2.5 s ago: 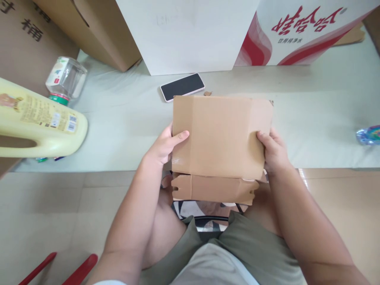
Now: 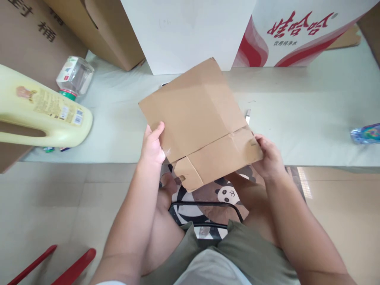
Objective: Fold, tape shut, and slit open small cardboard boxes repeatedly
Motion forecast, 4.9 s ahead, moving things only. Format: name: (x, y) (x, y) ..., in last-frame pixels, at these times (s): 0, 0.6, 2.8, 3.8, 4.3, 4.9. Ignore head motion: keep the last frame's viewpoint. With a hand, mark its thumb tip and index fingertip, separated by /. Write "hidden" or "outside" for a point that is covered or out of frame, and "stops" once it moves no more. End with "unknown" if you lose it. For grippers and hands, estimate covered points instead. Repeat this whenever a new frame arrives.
small brown cardboard box with clear tape: (107, 30) (107, 30) (107, 30) (100, 25) (120, 59) (199, 142)
left hand: (165, 121)/(161, 117) (169, 121)/(161, 119) (167, 132)/(167, 135) (133, 133)/(133, 138) (97, 132)/(100, 135) (94, 137)/(127, 115)
right hand: (256, 139)/(249, 141) (245, 144)/(242, 146) (297, 81)/(298, 83) (97, 40)/(102, 43) (99, 63)/(105, 71) (226, 188)/(228, 179)

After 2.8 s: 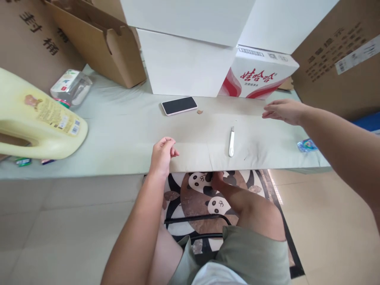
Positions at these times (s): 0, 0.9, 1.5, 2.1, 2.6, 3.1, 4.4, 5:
small brown cardboard box with clear tape: (104, 46) (113, 52) (130, 80) (202, 150) (207, 142) (209, 143) (216, 150) (214, 149)
left hand: (175, 142)/(174, 145) (144, 142)/(144, 147) (110, 140)/(112, 144) (129, 141)/(150, 126) (158, 140)/(171, 124) (164, 134)/(181, 136) (185, 137)/(178, 121) (184, 137)/(186, 135)
right hand: (263, 109)/(264, 110) (114, 65)/(117, 68) (121, 84)/(126, 90) (234, 177)/(231, 175) (245, 171)/(232, 153) (239, 173)/(230, 156) (241, 170)/(248, 144) (244, 168)/(235, 149)

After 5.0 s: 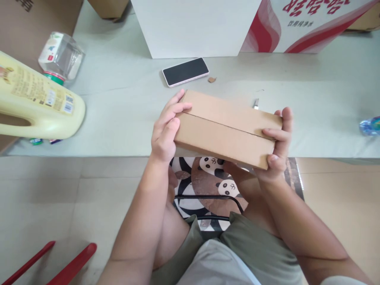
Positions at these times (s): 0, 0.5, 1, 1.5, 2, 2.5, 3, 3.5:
small brown cardboard box with clear tape: (227, 130) (228, 130) (220, 122) (207, 118) (221, 105) (242, 108) (232, 113) (206, 127)
left hand: (180, 112)/(185, 111) (178, 119)/(193, 111) (163, 108)/(178, 104) (147, 110)/(161, 100) (153, 101)/(165, 112) (190, 115)/(194, 131) (207, 139)/(204, 146) (170, 106)/(161, 92)
right hand: (268, 158)/(257, 131) (276, 157)/(260, 131) (254, 147)/(266, 116) (248, 146)/(259, 125) (259, 140)/(284, 113) (265, 144)/(280, 112) (260, 159)/(262, 116) (251, 147)/(234, 124)

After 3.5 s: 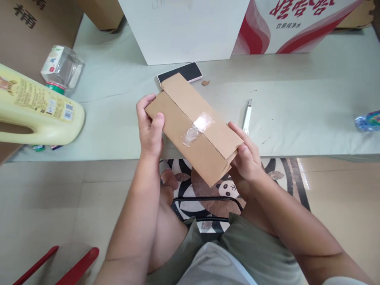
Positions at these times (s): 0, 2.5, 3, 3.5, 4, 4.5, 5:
white utility knife: (248, 118) (235, 157) (237, 157) (239, 157) (230, 156) (234, 158) (234, 160)
left hand: (159, 111)/(153, 97) (166, 118)/(161, 100) (168, 118)/(164, 99) (168, 118)/(164, 100) (168, 119)/(163, 100) (169, 117)/(164, 101) (169, 115)/(163, 101)
right hand: (241, 147)/(225, 126) (236, 174)/(236, 185) (246, 176)/(241, 186) (241, 171)/(241, 181) (234, 172)/(228, 182) (242, 169)/(234, 180) (244, 172)/(235, 185)

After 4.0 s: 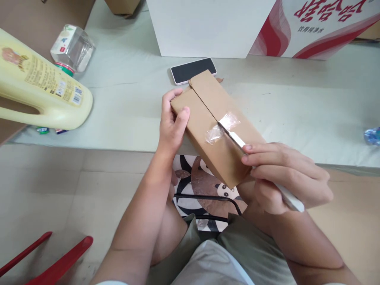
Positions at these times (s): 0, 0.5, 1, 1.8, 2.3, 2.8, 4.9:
small brown cardboard box with clear tape: (216, 128) (216, 128) (217, 128) (217, 128) (218, 127) (218, 128) (217, 89)
white utility knife: (252, 154) (257, 156) (257, 159) (267, 162) (271, 159) (325, 127) hidden
left hand: (186, 111)/(180, 92) (187, 110)/(181, 93) (187, 108)/(180, 93) (186, 107)/(180, 93) (184, 105)/(179, 92) (183, 105)/(179, 92) (166, 94)/(170, 85)
right hand: (255, 171)/(249, 181) (266, 168)/(256, 179) (266, 172)/(256, 184) (276, 173)/(268, 183) (277, 170)/(266, 184) (295, 137)/(298, 147) (254, 140)/(247, 115)

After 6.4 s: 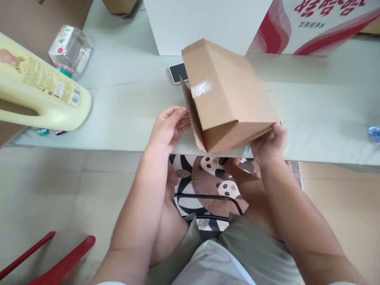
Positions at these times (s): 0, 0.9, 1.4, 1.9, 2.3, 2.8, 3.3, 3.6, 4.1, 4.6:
small brown cardboard box with clear tape: (227, 97) (226, 96) (223, 100) (225, 99) (238, 97) (237, 96) (238, 96) (238, 95) (237, 95) (234, 94)
left hand: (189, 107)/(184, 113) (187, 101)/(182, 111) (193, 109)/(184, 112) (189, 106)/(181, 111) (167, 90)/(175, 106) (184, 103)/(176, 104) (175, 94)/(175, 105) (183, 108)/(177, 129) (215, 158)/(209, 164) (194, 112)/(193, 113)
right hand: (273, 124)/(254, 115) (276, 124)/(256, 113) (267, 127)/(252, 122) (261, 128)/(252, 122) (268, 126)/(259, 119) (265, 125)/(258, 119) (266, 125)/(258, 122) (266, 125)/(258, 119) (265, 125)/(258, 113) (257, 126)/(246, 123)

